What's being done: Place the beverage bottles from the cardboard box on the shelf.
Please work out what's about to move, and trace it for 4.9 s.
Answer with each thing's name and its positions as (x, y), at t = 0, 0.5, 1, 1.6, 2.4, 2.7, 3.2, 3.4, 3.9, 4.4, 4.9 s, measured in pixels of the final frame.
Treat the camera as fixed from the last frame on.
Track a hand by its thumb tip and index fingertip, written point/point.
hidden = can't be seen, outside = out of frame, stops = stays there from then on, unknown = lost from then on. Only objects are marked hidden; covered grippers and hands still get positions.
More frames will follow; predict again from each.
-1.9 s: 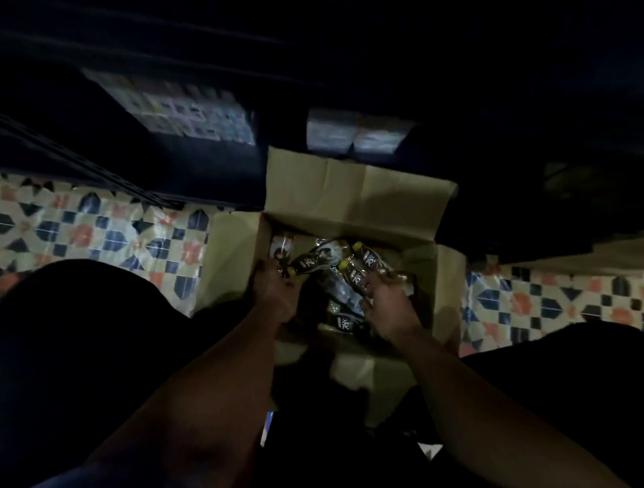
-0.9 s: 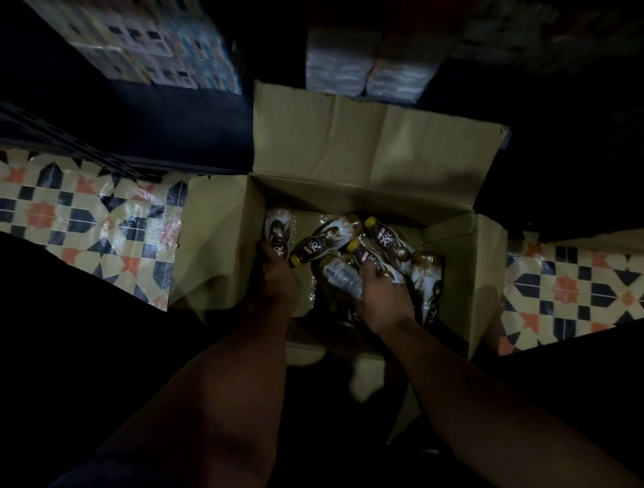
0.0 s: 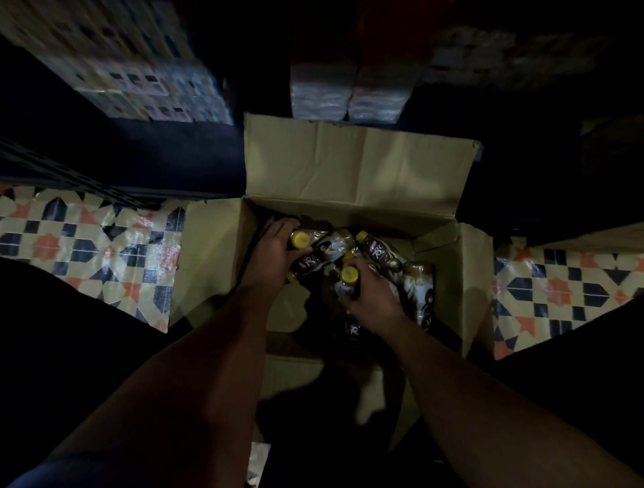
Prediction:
yellow-capped coffee bottle: (348, 285) (351, 271) (382, 249) hidden hidden hidden hidden hidden hidden hidden hidden
left hand: (306, 253)/(296, 229) (325, 231)/(307, 235) (355, 156)/(334, 191) unknown
right hand: (340, 295)/(344, 270) (339, 278)/(354, 252) (365, 225)/(378, 189) unknown

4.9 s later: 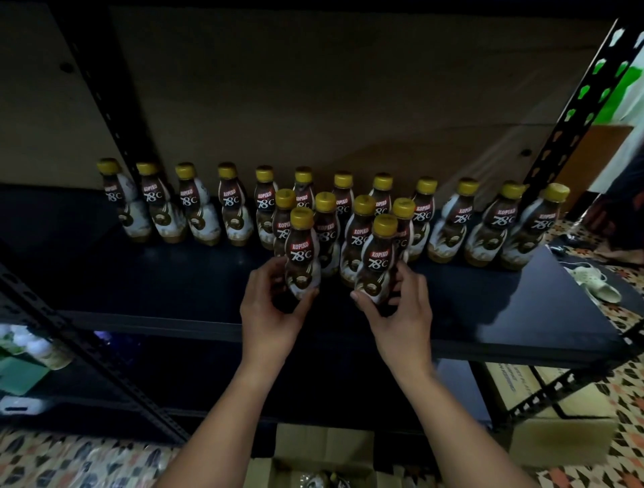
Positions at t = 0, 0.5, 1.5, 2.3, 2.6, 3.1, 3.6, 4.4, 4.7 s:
left hand: (315, 290)/(286, 259) (316, 290)/(286, 261) (298, 364)/(284, 356) outside outside outside outside outside outside/(314, 480)
right hand: (356, 294)/(391, 260) (357, 294)/(392, 260) (360, 370)/(378, 351) outside outside outside outside outside outside/(338, 484)

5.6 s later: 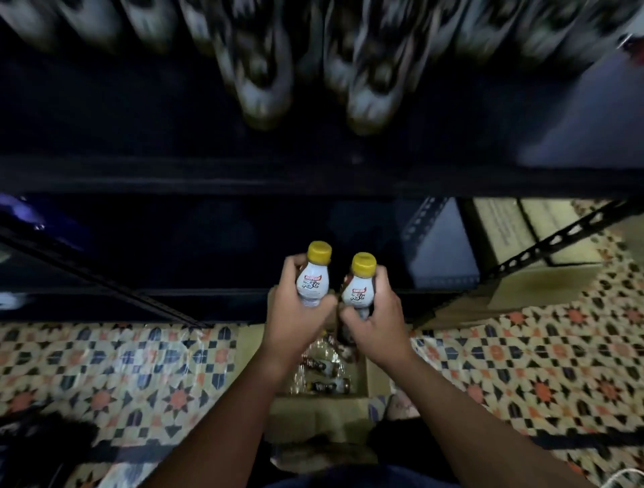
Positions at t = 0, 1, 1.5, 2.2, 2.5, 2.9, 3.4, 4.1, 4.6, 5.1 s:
yellow-capped coffee bottle: (313, 285) (522, 49) (508, 40) (504, 41) (512, 37) (516, 30) (518, 31) (494, 30) (489, 23) (487, 27)
yellow-capped coffee bottle: (357, 295) (626, 59) (624, 48) (611, 50) (611, 48) (604, 46) (595, 39) (558, 32) (550, 25) (552, 23)
left hand: (329, 298)/(319, 270) (575, 61)/outside (556, 48)/outside (510, 77)/outside (525, 81)/outside (525, 78)/outside (548, 75)/outside (490, 101)/(470, 16) (488, 95)/outside (487, 96)/(466, 13)
right hand: (345, 308)/(353, 281) (602, 48)/outside (602, 51)/outside (563, 90)/(628, 12) (555, 90)/(614, 32) (550, 96)/(609, 30) (531, 85)/(609, 24) (515, 88)/(579, 19) (511, 87)/(576, 6) (511, 86)/outside

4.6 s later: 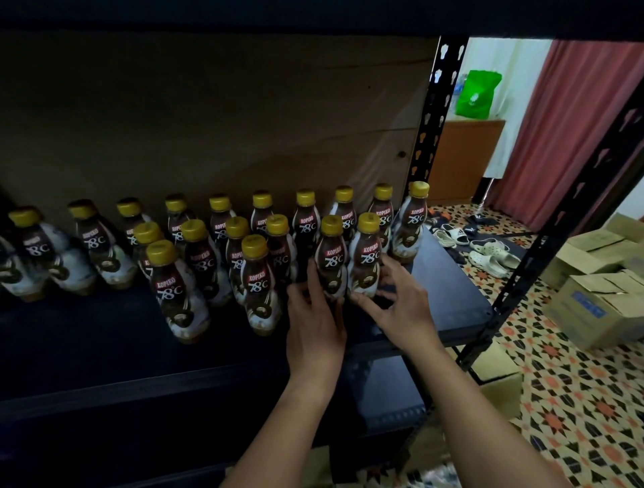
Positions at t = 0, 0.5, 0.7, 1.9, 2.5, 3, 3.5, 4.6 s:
left hand: (340, 299)/(310, 259) (340, 300)/(311, 262) (340, 301)/(310, 262) (263, 483)/(271, 457) outside outside outside outside
right hand: (352, 294)/(373, 249) (352, 293)/(376, 248) (352, 293)/(375, 250) (304, 450)/(306, 431) outside outside outside outside

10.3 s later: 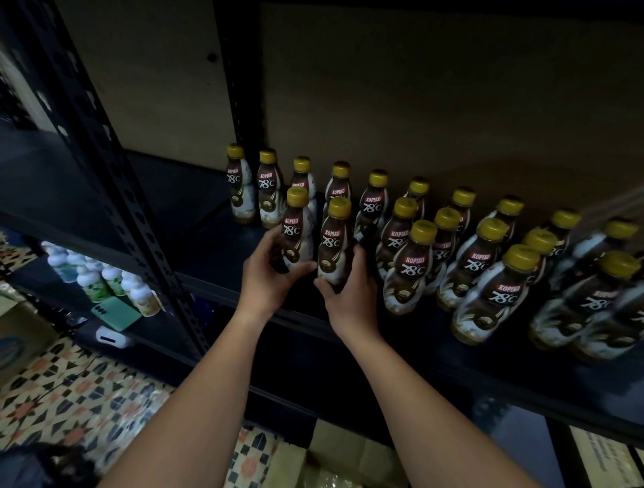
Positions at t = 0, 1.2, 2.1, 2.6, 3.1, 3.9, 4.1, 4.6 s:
yellow-capped coffee bottle: hidden (360, 475) outside outside outside outside (394, 471) (532, 390)
left hand: (316, 267)/(296, 227) (295, 361)/(289, 354) outside/(306, 461) outside/(310, 461) outside/(309, 465) (308, 481)/(319, 446) (333, 459)/(351, 432) (436, 372)/(452, 355)
right hand: (319, 280)/(354, 242) (345, 389)/(352, 359) outside outside outside outside/(365, 484) (383, 483)/(395, 461) (497, 380)/(527, 359)

